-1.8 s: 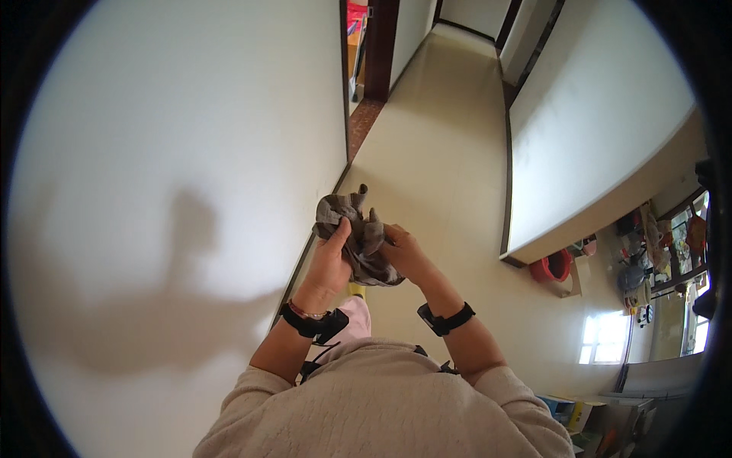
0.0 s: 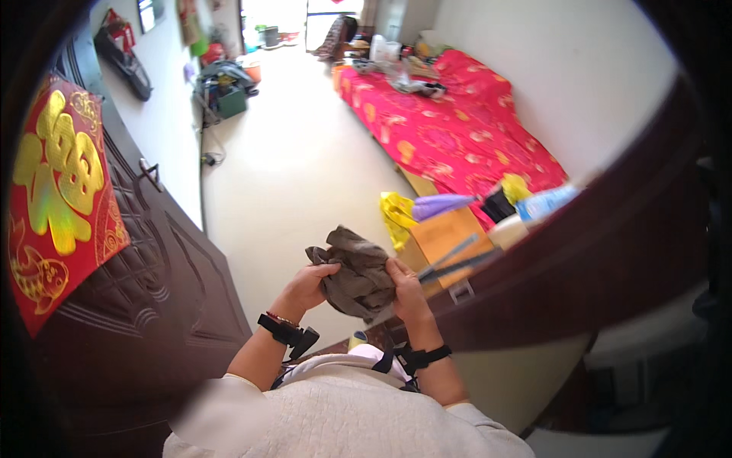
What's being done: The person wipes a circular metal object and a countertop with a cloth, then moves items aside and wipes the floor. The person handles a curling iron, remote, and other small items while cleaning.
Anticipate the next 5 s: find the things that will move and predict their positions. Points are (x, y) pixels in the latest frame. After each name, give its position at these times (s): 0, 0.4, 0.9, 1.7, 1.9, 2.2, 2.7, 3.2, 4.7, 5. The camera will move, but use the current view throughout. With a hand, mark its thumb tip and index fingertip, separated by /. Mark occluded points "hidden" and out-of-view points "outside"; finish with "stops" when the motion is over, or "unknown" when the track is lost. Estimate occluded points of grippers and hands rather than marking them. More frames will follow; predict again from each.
gray-brown cloth: (356, 273) (314, 160) (309, 90) (304, 103) (295, 113) (286, 120) (269, 160) (268, 241) (242, 340) (238, 303)
left hand: (337, 268)/(350, 263) (288, 170)/(301, 171) (297, 86)/(309, 83) (297, 102)/(300, 106) (286, 114)/(288, 118) (276, 127)/(279, 130) (262, 166)/(263, 169) (279, 250)/(283, 258) (249, 335)/(251, 340) (242, 300)/(233, 309)
right hand: (388, 265)/(375, 262) (339, 132)/(319, 132) (320, 82)/(319, 85) (311, 97)/(311, 99) (300, 106)/(302, 110) (287, 110)/(291, 117) (273, 149)/(276, 153) (261, 228)/(256, 234) (254, 223)/(237, 220) (255, 223)/(237, 219)

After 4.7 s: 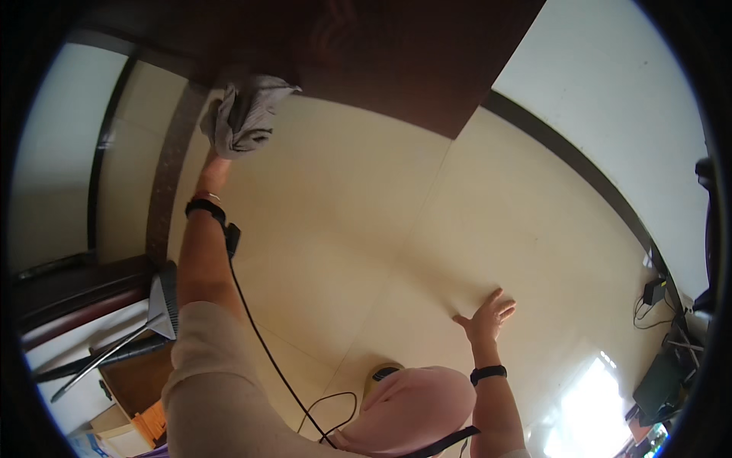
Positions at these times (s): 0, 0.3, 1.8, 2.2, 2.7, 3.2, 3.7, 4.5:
gray-brown cloth: (244, 118) (330, 151) (590, 279) (534, 414) (507, 304) (552, 418) (458, 397) (580, 411)
left hand: (234, 137)/(239, 135) (325, 165)/(326, 134) (400, 315)/(407, 312) (420, 335)/(426, 333) (417, 323)/(422, 319) (413, 323)/(417, 322) (424, 323)/(428, 321) (312, 349)/(311, 336)
right hand: (457, 319)/(503, 291) (454, 323)/(503, 292) (569, 284)/(582, 278) (524, 410)/(532, 405) (461, 329)/(470, 317) (543, 411)/(551, 406) (427, 422)/(434, 413) (563, 416)/(572, 405)

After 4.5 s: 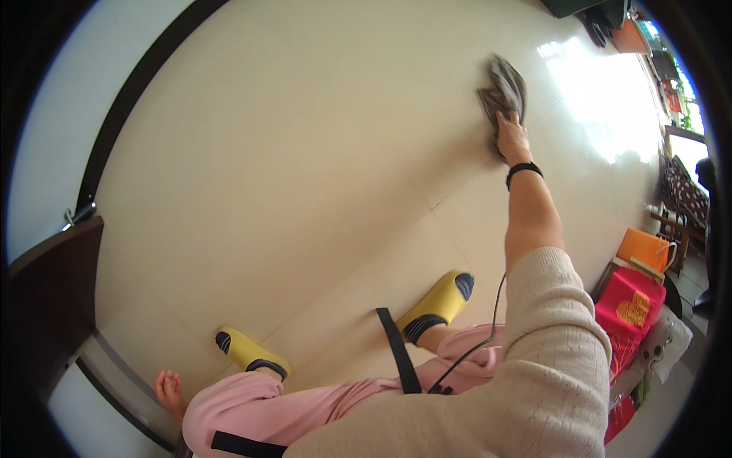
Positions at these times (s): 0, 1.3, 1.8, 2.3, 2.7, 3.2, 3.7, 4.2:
gray-brown cloth: (503, 101) (596, 168) (544, 269) (553, 273) (517, 299) (537, 213) (583, 91) outside
right hand: (505, 132)/(494, 111) (584, 178)/(590, 172) (530, 270)/(535, 276) (591, 268)/(593, 272) (518, 312)/(530, 318) (521, 213)/(536, 229) (570, 106)/(580, 103) (515, 1)/outside

